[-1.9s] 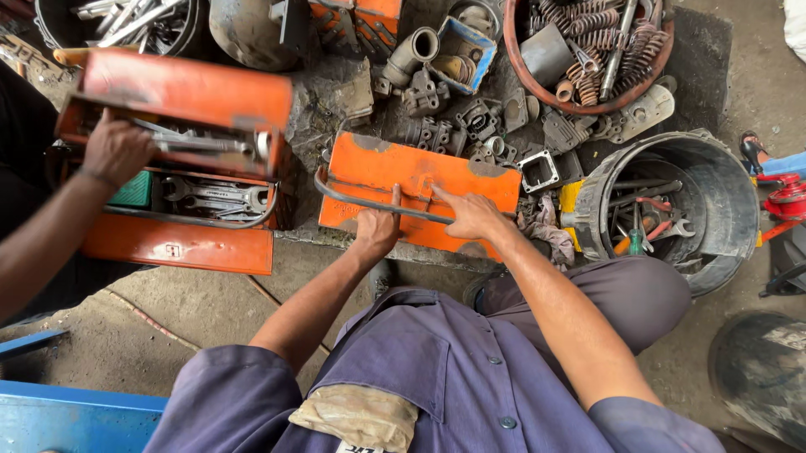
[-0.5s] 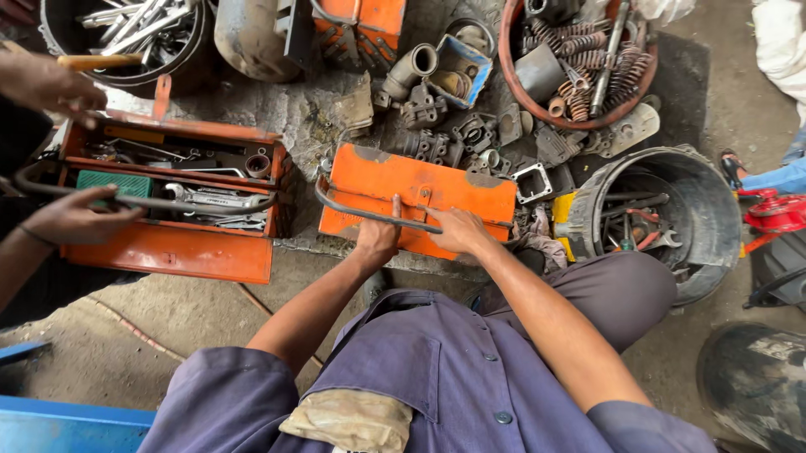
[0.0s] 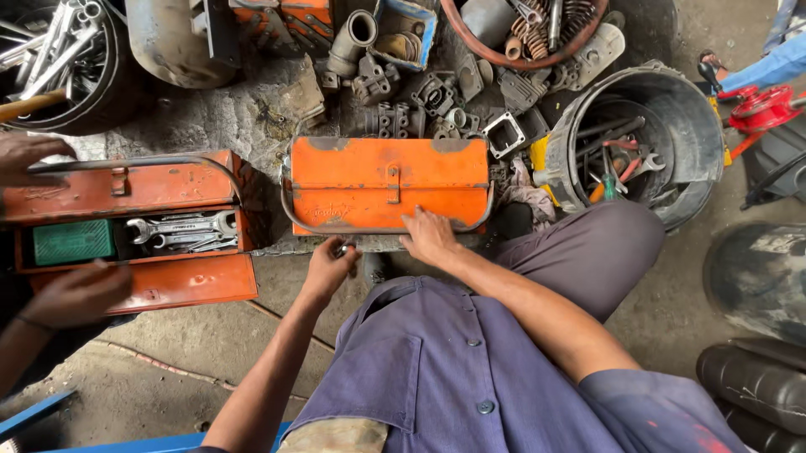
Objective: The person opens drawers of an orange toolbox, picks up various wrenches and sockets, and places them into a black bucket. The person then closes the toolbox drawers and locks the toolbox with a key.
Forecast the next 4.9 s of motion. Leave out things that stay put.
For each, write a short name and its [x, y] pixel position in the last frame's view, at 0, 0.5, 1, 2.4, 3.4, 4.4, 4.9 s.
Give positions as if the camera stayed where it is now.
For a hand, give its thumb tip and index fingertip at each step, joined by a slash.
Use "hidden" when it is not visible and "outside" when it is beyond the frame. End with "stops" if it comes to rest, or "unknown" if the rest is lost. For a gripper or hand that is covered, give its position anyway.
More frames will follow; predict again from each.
orange metal toolbox: [389, 186] [395, 211] stops
small silver padlock: [340, 250] [381, 221] [387, 233] [382, 207] [375, 188] [386, 194] [390, 195]
left hand: [360, 250]/[357, 248] [388, 229]/[383, 217] [389, 247]/[380, 225] [376, 201]/[370, 195] [379, 175]/[375, 166] [383, 189]/[389, 178] [398, 209]/[392, 182]
right hand: [404, 237]/[410, 217] [402, 222]/[394, 233] [398, 220]/[394, 223] [390, 192]/[383, 200] [383, 185]/[378, 195] [395, 191]/[388, 199] [396, 184]/[398, 201]

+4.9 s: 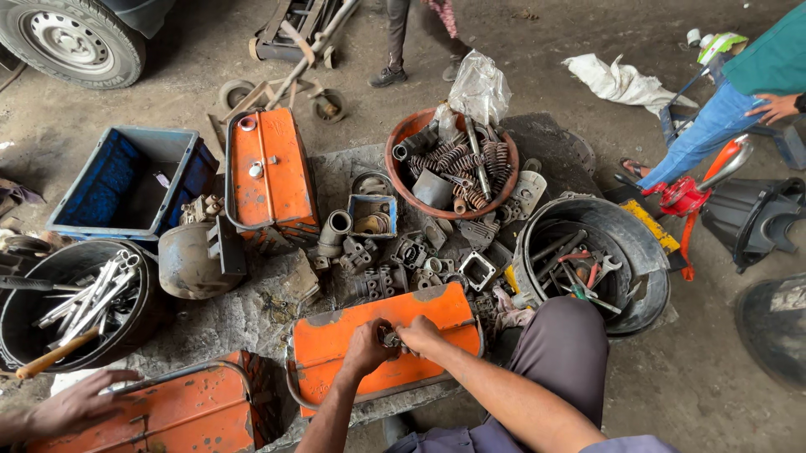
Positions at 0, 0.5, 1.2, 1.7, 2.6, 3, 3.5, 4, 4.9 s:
small silver padlock: [390, 338] [407, 330] [414, 321] [415, 316] [451, 319] [449, 321] [450, 334] [445, 330] [420, 301]
small keys: hidden hidden hidden hidden hidden hidden [468, 311] [468, 317] outside
left hand: [398, 348]/[388, 326] [413, 341]/[404, 321] [425, 332]/[415, 314] [431, 322]/[422, 308] [465, 323]/[454, 312] [467, 335]/[457, 322] [465, 341]/[458, 323] [456, 334]/[452, 322] [448, 440]/[445, 425]
right hand: [395, 328]/[401, 343] [407, 324]/[420, 329] [423, 315]/[425, 312] [416, 311]/[428, 308] [460, 315]/[469, 310] [466, 322]/[465, 314] [467, 317]/[469, 310] [471, 320]/[468, 316] [439, 447]/[431, 442]

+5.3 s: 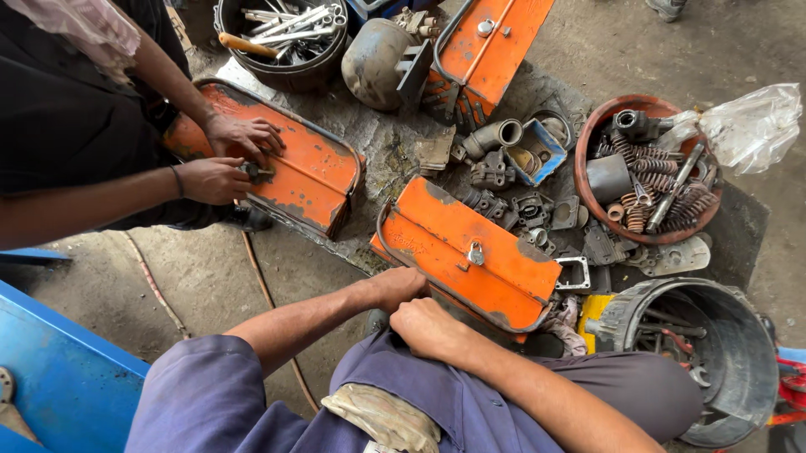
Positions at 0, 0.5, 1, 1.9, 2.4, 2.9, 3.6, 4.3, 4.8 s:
black bucket with pliers, wrenches and green screwdriver: [690, 359] [690, 359] [690, 359] [690, 359] [690, 359] [744, 365] [793, 405] [690, 444] [521, 441]
left hand: [412, 311]/[422, 307] [405, 257]/[416, 256] [404, 297]/[411, 291] [442, 327]/[454, 315] [514, 305]/[519, 280] [642, 250]/[633, 218] [686, 260]/[675, 242] [454, 255]/[434, 255] [353, 292]/[341, 296]
right hand: [409, 335]/[407, 333] [376, 307]/[374, 307] [437, 292]/[420, 286] [539, 371]/[532, 354] [593, 386]/[576, 381] [616, 368]/[609, 378] [665, 387]/[659, 398] [616, 354]/[598, 342] [525, 346]/[515, 336]

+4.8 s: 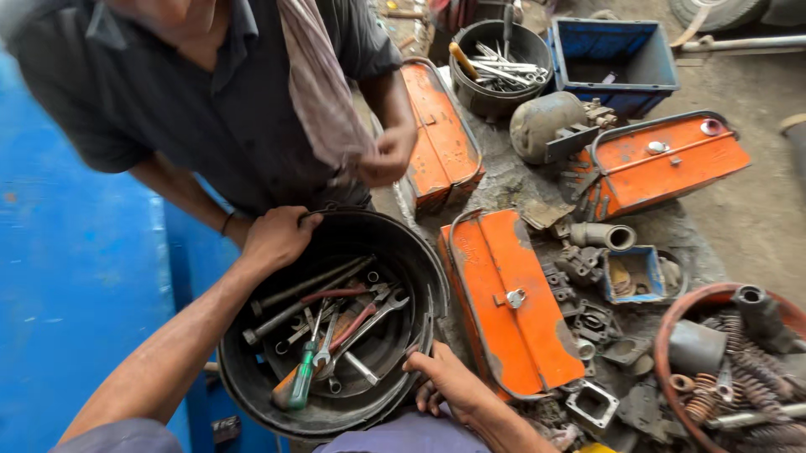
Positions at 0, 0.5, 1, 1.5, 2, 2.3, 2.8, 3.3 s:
black bucket with pliers, wrenches and green screwdriver: [334, 325] [347, 287] [361, 298] [366, 265] [311, 257] [282, 242] [298, 205] [297, 142]
left hand: [319, 215]/[309, 217] [328, 195]/[317, 197] [369, 193]/[354, 198] [381, 168]/[366, 171] [323, 164]/[312, 167] [271, 162]/[268, 162] [241, 146]/[229, 150] [199, 110]/[188, 114]
right hand: [409, 360]/[409, 354] [420, 332]/[426, 330] [439, 350]/[448, 346] [449, 337]/[455, 331] [406, 309]/[411, 306] [363, 287]/[370, 290] [354, 256]/[356, 260] [342, 186]/[343, 192]

